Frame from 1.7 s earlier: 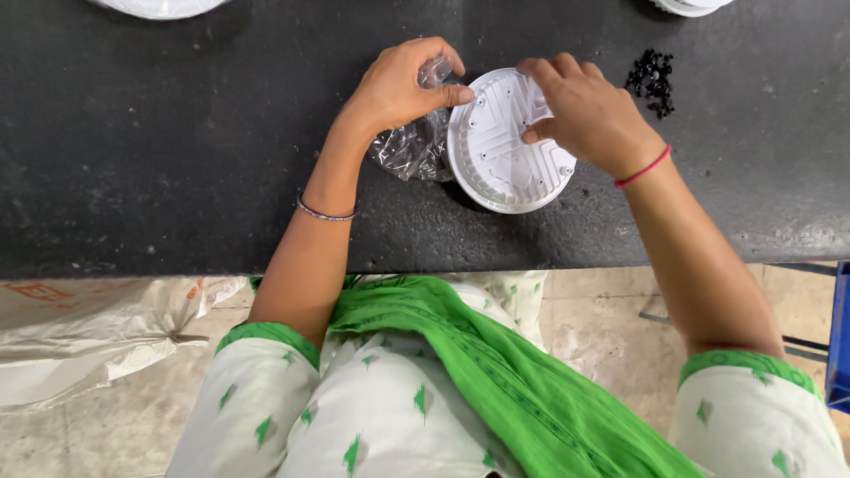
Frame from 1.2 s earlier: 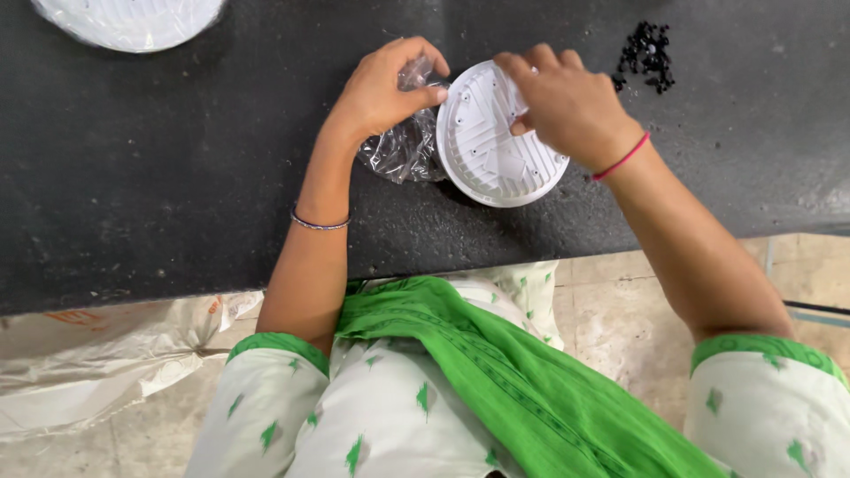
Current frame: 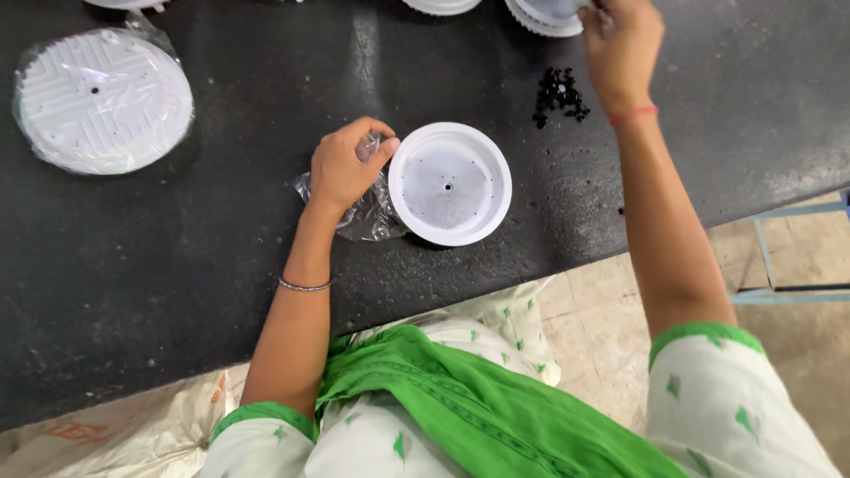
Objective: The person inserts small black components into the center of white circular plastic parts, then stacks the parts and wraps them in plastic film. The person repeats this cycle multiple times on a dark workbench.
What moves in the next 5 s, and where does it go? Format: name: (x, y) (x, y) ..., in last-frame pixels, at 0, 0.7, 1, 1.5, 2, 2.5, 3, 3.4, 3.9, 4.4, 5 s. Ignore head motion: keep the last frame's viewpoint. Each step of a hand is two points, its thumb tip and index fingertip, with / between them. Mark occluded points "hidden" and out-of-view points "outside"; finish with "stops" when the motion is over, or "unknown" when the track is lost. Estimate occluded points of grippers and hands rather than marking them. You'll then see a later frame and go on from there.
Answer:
white round plastic housing: (450, 185) (450, 185) (443, 180) (473, 140) (434, 164) (410, 174) (417, 172) stops
clear plastic bag: (359, 203) (354, 200) (352, 205) (366, 192) (366, 216) (365, 232) (370, 230) stops
small black plug: hidden hidden hidden hidden hidden hidden hidden (443, 153) (423, 168) stops
left hand: (398, 144)/(387, 133) (385, 130)/(375, 123) (381, 133)/(370, 123) (359, 117)/(348, 117) (354, 112)/(370, 116) (360, 118)/(364, 130) (364, 119)/(365, 125) (372, 114)/(371, 124) stops

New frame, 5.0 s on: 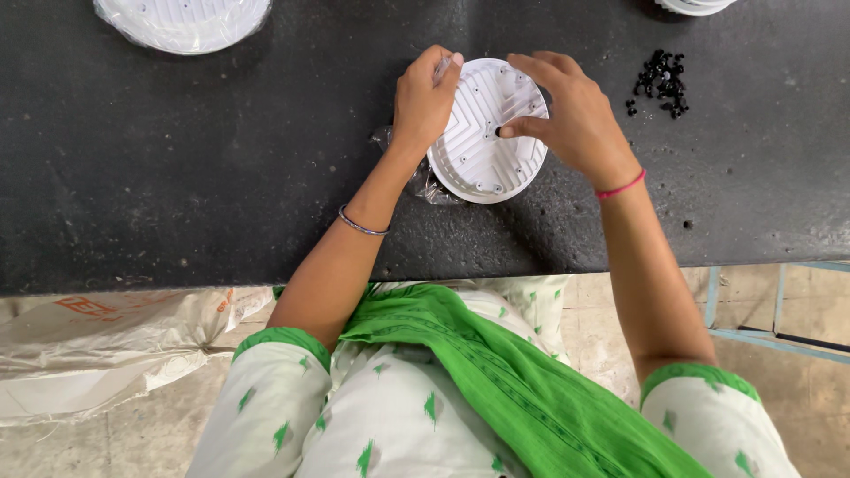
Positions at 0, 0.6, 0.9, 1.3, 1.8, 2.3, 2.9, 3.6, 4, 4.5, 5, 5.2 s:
white round plastic housing: (489, 130) (485, 131) (489, 130) (546, 94) (637, 30) outside outside outside outside outside hidden hidden
white round plastic housing: hidden hidden hidden hidden hidden hidden hidden hidden hidden hidden (560, 161) (578, 165)
white round plastic housing: (182, 17) (182, 17) (182, 17) (182, 17) (182, 17) (182, 17) (182, 17) outside (384, 75) (496, 152) (646, 175) (660, 181)
clear plastic bag: (425, 182) (421, 184) (423, 179) (443, 151) (463, 145) (463, 144) (535, 113) (544, 162) (553, 168) (560, 145) (647, 158) (649, 177)
clear plastic bag: (182, 20) (182, 20) (182, 20) (182, 20) (182, 20) (182, 20) (182, 20) outside (388, 71) (500, 147) (653, 160) (667, 163)
small black plug: (498, 131) (494, 137) (494, 135) (527, 118) hidden hidden hidden hidden hidden hidden hidden hidden
left hand: (460, 57)/(454, 68) (458, 59)/(451, 69) (460, 51)/(456, 64) (447, 43)/(460, 65) (475, 59)/(460, 85) (470, 58)/(458, 78) (503, 104)/(523, 101) outside (353, 31)/(310, 6) (419, 110)/(423, 104) (572, 160)/(591, 94) (594, 172)/(615, 105)
right hand: (502, 136)/(512, 59) (500, 138)/(499, 55) (542, 108)/(549, 66) (604, 118)/(604, 108) unknown

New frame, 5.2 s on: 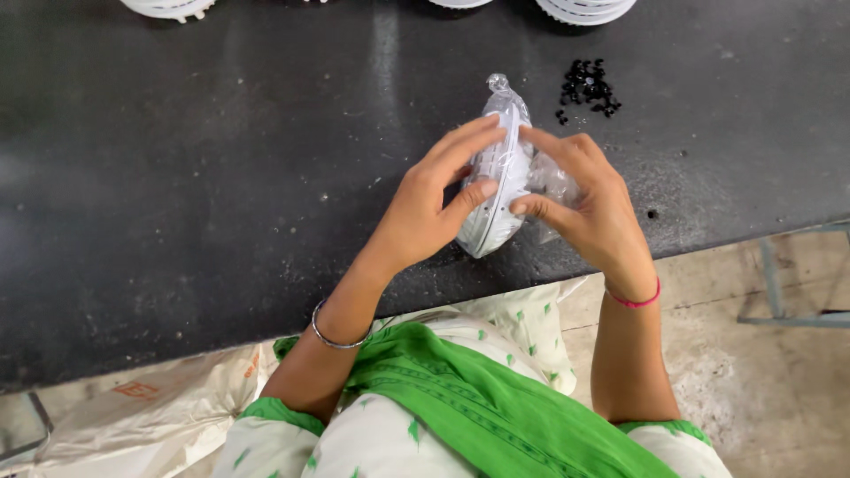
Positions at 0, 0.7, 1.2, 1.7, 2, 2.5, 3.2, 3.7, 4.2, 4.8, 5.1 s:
white round plastic housing: (483, 183) (475, 184) (485, 171) (490, 157) (469, 164) (424, 193) (407, 177) (381, 184) (404, 196) stops
white round plastic housing: (511, 186) (505, 182) (515, 170) (521, 158) (508, 163) (459, 190) (447, 174) (425, 182) hidden hidden hidden
clear plastic bag: (552, 181) (545, 206) (557, 201) (553, 189) (554, 174) (502, 185) (522, 173) (549, 188) (533, 225) (500, 183) (493, 189)
clear plastic bag: (497, 170) (489, 171) (497, 163) (503, 155) (488, 159) (440, 184) (438, 168) (420, 182) (429, 198) stops
left hand: (497, 187)/(498, 124) (468, 170)/(466, 166) (493, 210)/(494, 168) (487, 180)/(485, 175) (443, 150)/(443, 146) (415, 142)/(406, 130) (373, 154)/(370, 156) (391, 139)/(389, 139) (452, 174)/(444, 170) (309, 146)/(299, 142) (332, 150)/(327, 153)
right hand: (509, 203)/(528, 132) (519, 199)/(521, 192) (521, 203)/(528, 171) (531, 199)/(521, 175) (543, 171)/(534, 160) (475, 187)/(484, 154) (502, 167)/(498, 160) (502, 173)/(507, 165) (494, 233)/(487, 230) (485, 188)/(485, 186) (471, 187)/(477, 192)

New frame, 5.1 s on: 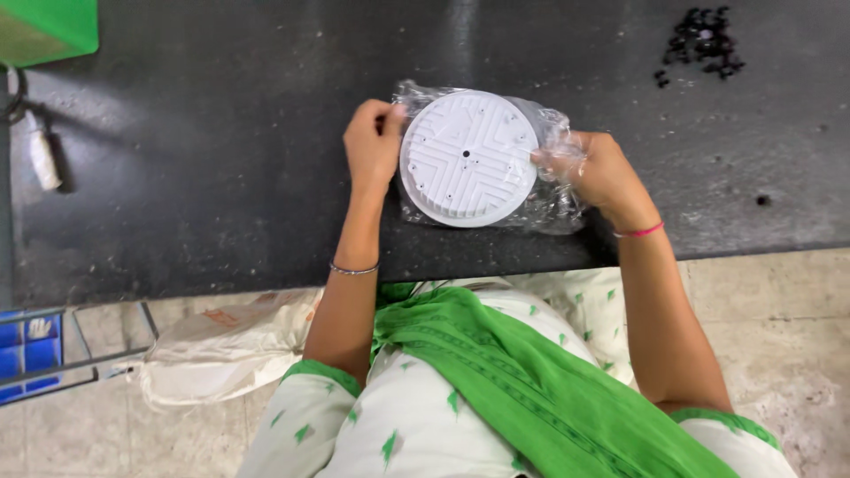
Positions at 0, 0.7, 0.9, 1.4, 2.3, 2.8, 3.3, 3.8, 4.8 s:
white round plastic housing: (469, 158) (556, 138) (553, 137) (555, 129) (555, 129) (555, 129) (555, 129) (555, 129) (494, 124)
clear plastic bag: (566, 158) (658, 159) (654, 161) (681, 154) (668, 280) hidden hidden hidden hidden
clear plastic bag: (494, 159) (467, 172) (426, 121) (605, 130) (668, 280) hidden hidden hidden hidden
left hand: (398, 108)/(393, 111) (457, 173)/(443, 121) (392, 117)/(384, 105) (546, 149)/(568, 134) (625, 293)/(655, 271) (610, 276)/(630, 270) (609, 278)/(631, 273) (633, 275)/(651, 273) (586, 123)/(572, 55)
right hand: (541, 154)/(546, 161) (626, 154)/(627, 160) (625, 154)/(625, 159) (586, 217)/(660, 143) (688, 299)/(692, 268) (604, 216)/(609, 195) (613, 216)/(621, 198) (620, 222)/(627, 203) (780, 170)/(772, 154)

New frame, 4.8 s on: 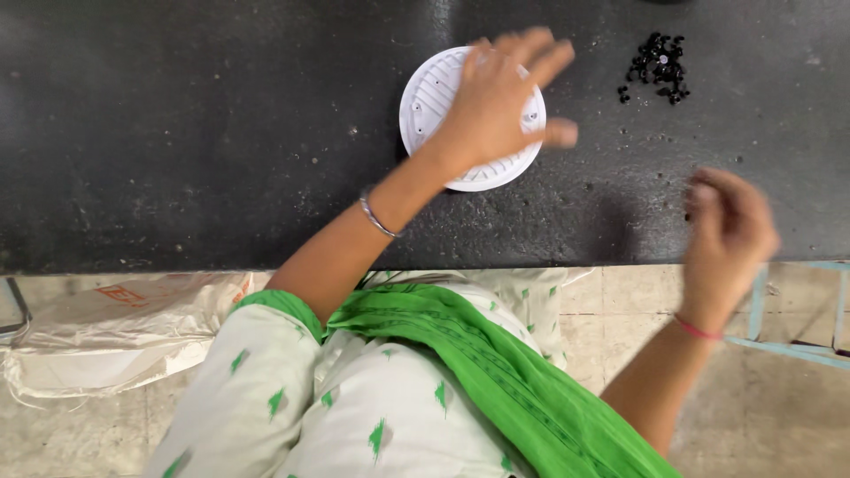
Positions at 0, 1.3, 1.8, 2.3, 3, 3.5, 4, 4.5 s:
left hand: (559, 131)/(553, 61) (463, 61)/(469, 37) (461, 65)/(468, 38) (466, 64)/(470, 39) (467, 63)/(470, 37) (467, 64)/(469, 38) (466, 62)/(470, 37) (451, 47)/(449, 19)
right hand: (709, 195)/(706, 181) (624, 111)/(631, 99) (613, 108)/(623, 102) (482, 108)/(479, 89) (466, 110)/(460, 95) (479, 101)/(476, 34) (481, 111)/(466, 35) (478, 108)/(463, 31)

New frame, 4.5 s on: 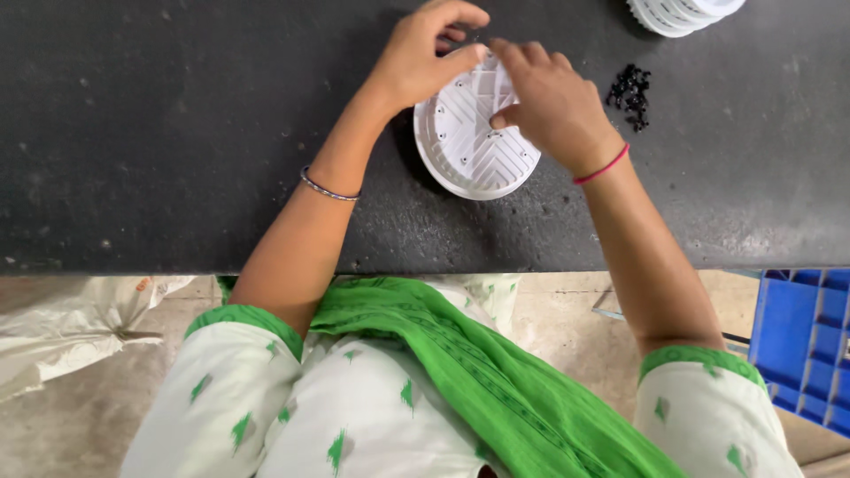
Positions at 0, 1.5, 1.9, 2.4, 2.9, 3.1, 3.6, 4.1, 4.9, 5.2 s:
white round plastic housing: (478, 125) outside outside outside hidden hidden hidden hidden hidden hidden
white round plastic housing: hidden (478, 127) (478, 127) (478, 127) (478, 127) (478, 127) (478, 127) (479, 128) (556, 132) (482, 107)
left hand: (479, 53)/(478, 21) outside outside outside outside (457, 7)/(460, 3) (455, 19)/(458, 15) (411, 71)/(447, 74) (501, 103)/(512, 90) (449, 44)/(451, 47)
right hand: (498, 123)/(499, 42) outside outside outside unknown

